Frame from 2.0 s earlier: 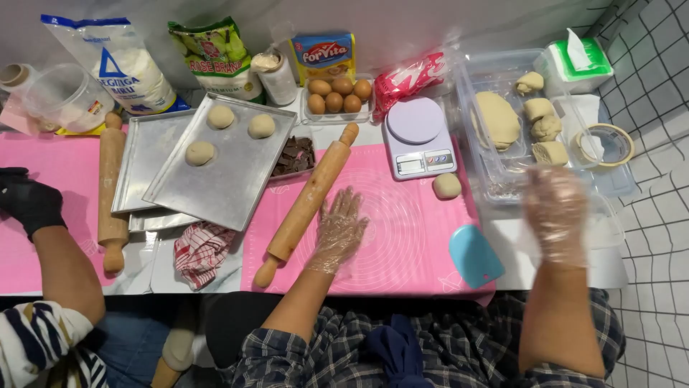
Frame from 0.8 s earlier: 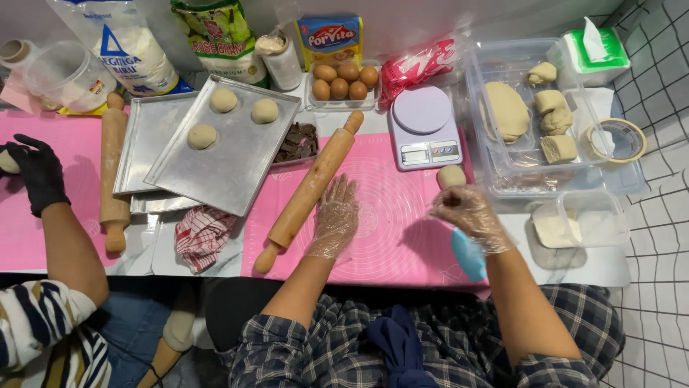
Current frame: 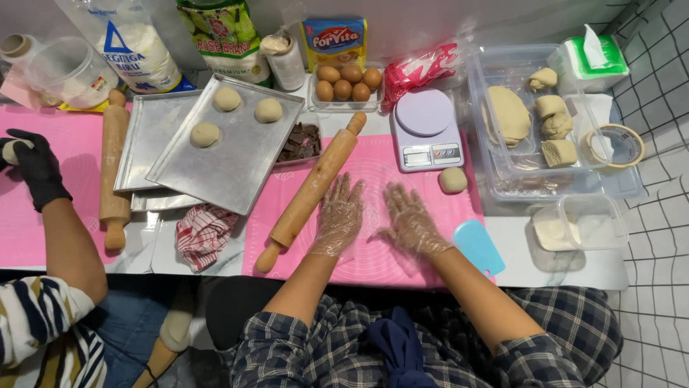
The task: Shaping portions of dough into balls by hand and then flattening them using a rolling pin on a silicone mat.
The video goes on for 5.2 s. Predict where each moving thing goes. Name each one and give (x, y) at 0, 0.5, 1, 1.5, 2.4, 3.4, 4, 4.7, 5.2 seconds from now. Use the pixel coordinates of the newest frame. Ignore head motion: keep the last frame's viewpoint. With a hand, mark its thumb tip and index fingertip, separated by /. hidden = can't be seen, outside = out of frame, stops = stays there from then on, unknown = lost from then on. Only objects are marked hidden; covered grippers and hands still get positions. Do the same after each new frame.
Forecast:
small dough ball: (452, 180) (452, 180) (452, 181) (415, 227) hidden hidden hidden hidden hidden
left hand: (359, 205)/(361, 183) (360, 205)/(361, 182) (401, 247)/(390, 200) (394, 253)/(384, 193) stops
right hand: (374, 239)/(381, 193) (386, 248)/(385, 203) (443, 171)/(455, 159) (392, 249)/(398, 229) (408, 222)/(414, 224) (408, 215)/(414, 202) (414, 211)/(420, 202) (407, 220)/(418, 201) (406, 226)/(416, 215)

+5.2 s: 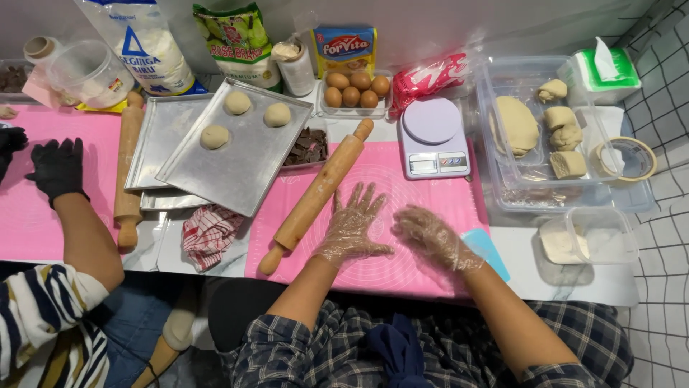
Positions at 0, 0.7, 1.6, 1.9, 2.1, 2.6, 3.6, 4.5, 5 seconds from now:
left hand: (393, 257)/(384, 198) (395, 255)/(385, 198) (394, 255)/(385, 197) (395, 248)/(387, 196) (389, 222)/(391, 202) (395, 217)/(394, 209) (396, 249)/(387, 195) (403, 239)/(414, 222) (396, 235)/(396, 210)
right hand: (408, 230)/(419, 219) (413, 231)/(424, 221) (449, 194)/(453, 179) (459, 212)/(458, 208) (447, 200)/(447, 196) (412, 217)/(414, 212) (398, 227)/(405, 208) (412, 252)/(411, 206) (405, 242)/(409, 202)

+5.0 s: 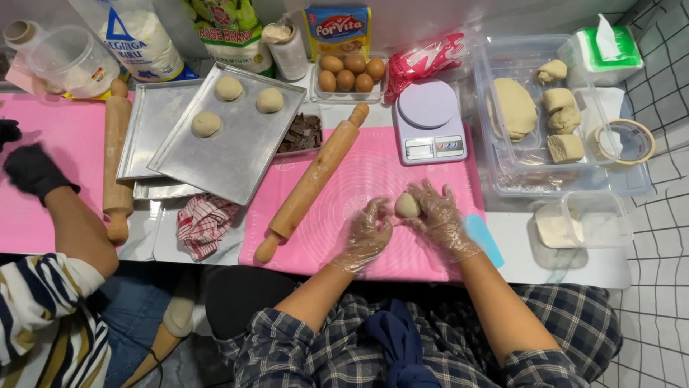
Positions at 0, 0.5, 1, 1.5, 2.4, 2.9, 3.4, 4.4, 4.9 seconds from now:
left hand: (391, 224)/(392, 198) (405, 228)/(404, 197) (395, 223)/(388, 186) (399, 226)/(393, 186) (386, 221)/(396, 187) (393, 217)/(403, 191) (393, 225)/(392, 185) (396, 232)/(396, 196) (398, 233)/(405, 192)
right hand: (401, 230)/(405, 190) (417, 230)/(422, 196) (407, 223)/(409, 192) (389, 235)/(413, 192) (399, 235)/(407, 192) (392, 223)/(408, 188) (404, 212)/(429, 184) (391, 224)/(399, 201) (401, 221)/(413, 192)

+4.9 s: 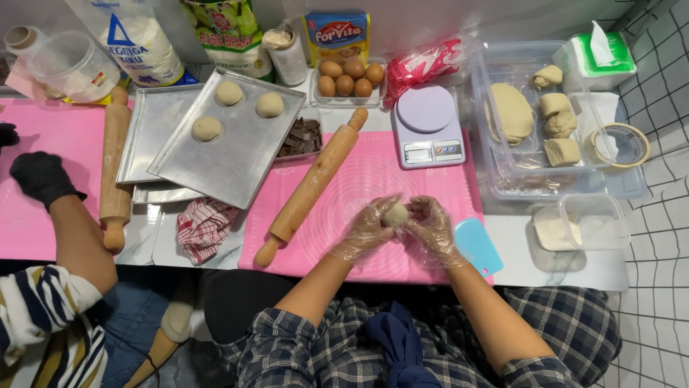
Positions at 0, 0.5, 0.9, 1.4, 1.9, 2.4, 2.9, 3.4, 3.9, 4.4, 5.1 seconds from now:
small dough ball: (395, 214) (394, 214) (400, 211) (403, 207) (406, 212) (401, 207) (404, 212) (398, 207) (401, 210) (408, 222) (404, 219)
left hand: (397, 237)/(405, 196) (406, 234)/(406, 200) (419, 244)/(413, 201) (392, 203)/(397, 193) (394, 208)/(397, 193) (388, 203)/(396, 192) (394, 208)/(399, 198) (388, 205)/(394, 198) (397, 203)/(399, 201) (406, 214)/(407, 206) (396, 205)/(401, 201)
right hand: (401, 225)/(413, 196) (395, 225)/(401, 203) (399, 223)/(414, 195) (396, 228)/(408, 196) (392, 234)/(398, 207) (399, 219)/(415, 189) (397, 223)/(398, 204) (393, 220)/(406, 195) (384, 215)/(383, 212) (404, 202)/(405, 207) (393, 242)/(397, 208)

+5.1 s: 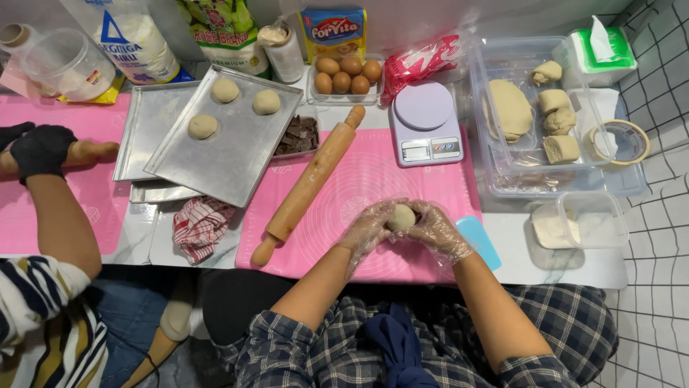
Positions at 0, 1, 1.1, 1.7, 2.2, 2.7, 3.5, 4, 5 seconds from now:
left hand: (394, 203)/(399, 199) (396, 205)/(394, 192) (394, 206)/(392, 194) (389, 200)/(394, 192) (399, 212)/(399, 195) (400, 226)/(396, 222) (401, 225)/(392, 187) (400, 225)/(384, 187) (401, 236)/(400, 194)
right hand: (391, 241)/(394, 207) (408, 211)/(414, 194) (405, 212)/(408, 196) (399, 221)/(415, 190) (395, 225)/(399, 199) (394, 218)/(403, 200) (399, 216)/(417, 184) (395, 230)/(415, 186) (397, 230)/(411, 198)

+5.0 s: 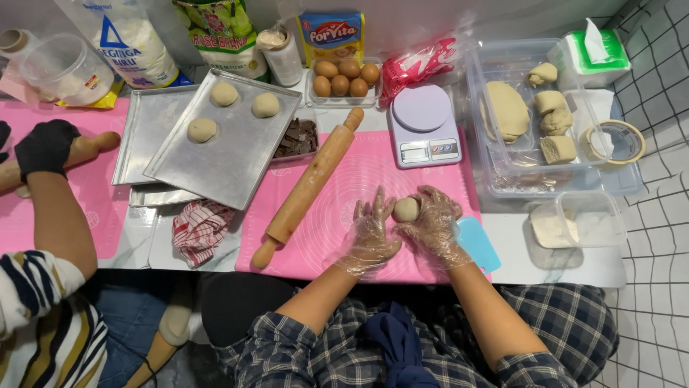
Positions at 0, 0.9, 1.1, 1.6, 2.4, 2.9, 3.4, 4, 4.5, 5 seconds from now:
left hand: (398, 237)/(397, 194) (401, 223)/(398, 198) (397, 215)/(395, 198) (388, 213)/(388, 194) (387, 202)/(391, 192) (384, 201)/(382, 199) (382, 197)/(378, 201) (394, 227)/(394, 207) (398, 225)/(389, 187) (398, 225)/(395, 190)
right hand: (394, 231)/(408, 198) (399, 219)/(402, 208) (398, 226)/(413, 199) (377, 230)/(388, 195) (392, 226)/(401, 195) (394, 220)/(406, 196) (392, 221)/(400, 199) (398, 226)/(405, 202) (404, 230)/(407, 194) (395, 223)/(407, 196)

